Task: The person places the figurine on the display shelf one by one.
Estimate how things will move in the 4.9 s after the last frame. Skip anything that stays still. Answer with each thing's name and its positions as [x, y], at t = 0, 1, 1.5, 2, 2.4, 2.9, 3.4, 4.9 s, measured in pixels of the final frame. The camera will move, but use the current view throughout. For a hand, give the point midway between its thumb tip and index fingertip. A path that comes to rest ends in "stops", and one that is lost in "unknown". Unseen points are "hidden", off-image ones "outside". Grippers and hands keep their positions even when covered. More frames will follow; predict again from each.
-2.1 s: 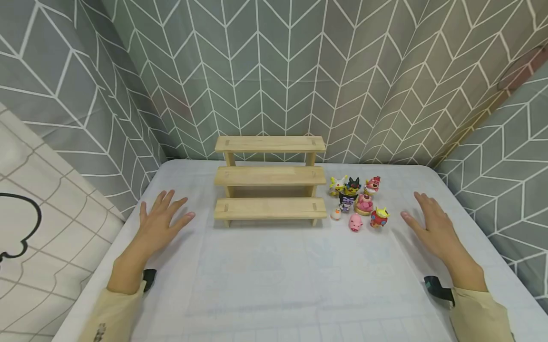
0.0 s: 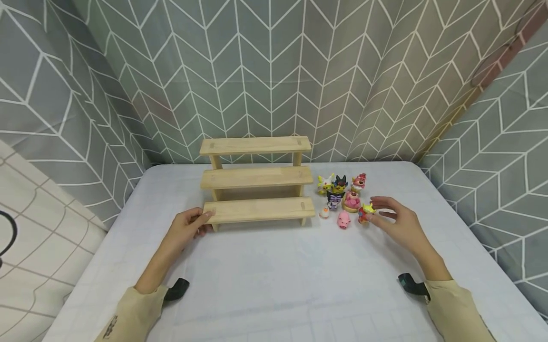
yellow-green alien figurine in red outfit: [366, 214] [370, 210] [374, 206] [376, 198] [375, 187] [369, 181] [354, 174] [291, 154]
right hand: [371, 208] [369, 213] [375, 208] [377, 199] [375, 188] [370, 181] [354, 174] [287, 154]

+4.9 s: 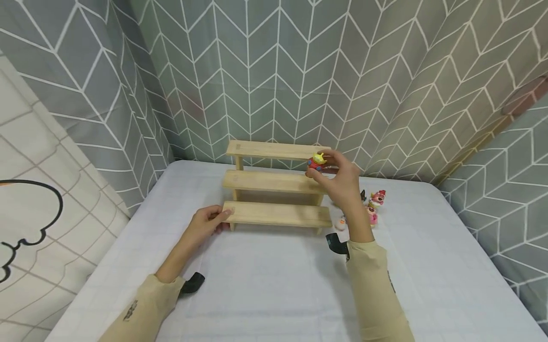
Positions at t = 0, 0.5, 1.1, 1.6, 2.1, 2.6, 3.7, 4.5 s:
yellow-green alien figurine in red outfit: [316, 162] [306, 159] [299, 147] [292, 138] [288, 140] stops
right hand: [312, 163] [306, 160] [298, 148] [288, 138] [288, 137] [294, 142] [357, 160] [398, 187]

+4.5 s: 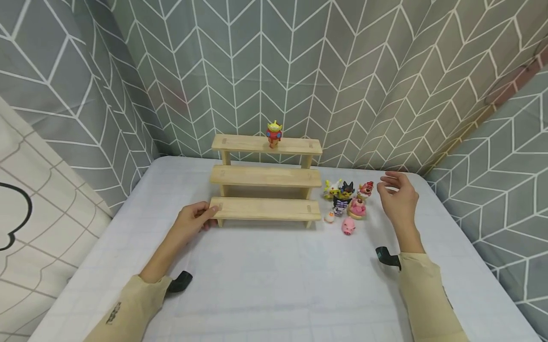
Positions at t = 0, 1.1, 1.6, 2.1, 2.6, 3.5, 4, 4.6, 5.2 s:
pink bear ice cream cone figurine: [366, 190] [366, 191] [366, 192] [367, 191] [370, 184] [350, 172] [331, 167] [320, 143] [309, 135]
right hand: [386, 178] [367, 191] [368, 192] [370, 192] [371, 185] [353, 171] [333, 166] [320, 145] [308, 135]

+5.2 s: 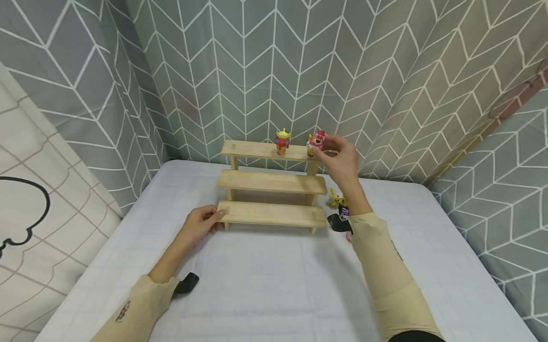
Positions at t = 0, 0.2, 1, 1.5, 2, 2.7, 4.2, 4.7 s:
pink bear tart figurine: [361, 217] [361, 217] [361, 217] [361, 217] [361, 217] [361, 217] [371, 211] [376, 205]
right hand: [316, 143] [313, 145] [325, 153] [334, 166] [375, 179] [381, 198] [370, 211] [375, 204]

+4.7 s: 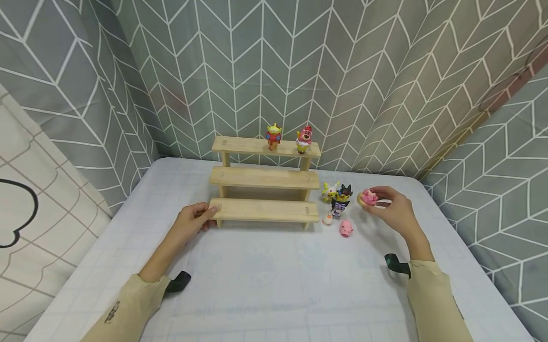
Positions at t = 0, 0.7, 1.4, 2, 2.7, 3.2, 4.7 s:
pink bear tart figurine: [368, 199] [353, 191] [325, 185] [302, 181] [276, 179] [255, 178] [234, 174]
right hand: [368, 198] [352, 191] [324, 185] [300, 181] [273, 180] [251, 179] [232, 174]

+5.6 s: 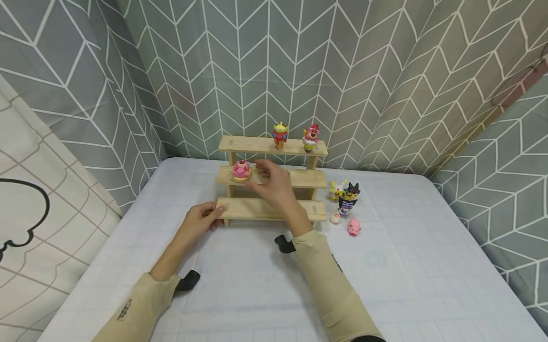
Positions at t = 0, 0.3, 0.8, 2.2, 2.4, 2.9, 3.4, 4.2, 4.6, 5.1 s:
small pink pig figurine: [354, 227] [354, 227] [354, 227] [354, 227] [354, 227] [354, 227] [362, 216] [368, 200] [367, 195] [353, 190]
right hand: [248, 173] [257, 175] [287, 177] [358, 207] [355, 219] [353, 229] [361, 217] [366, 199] [365, 194] [352, 188]

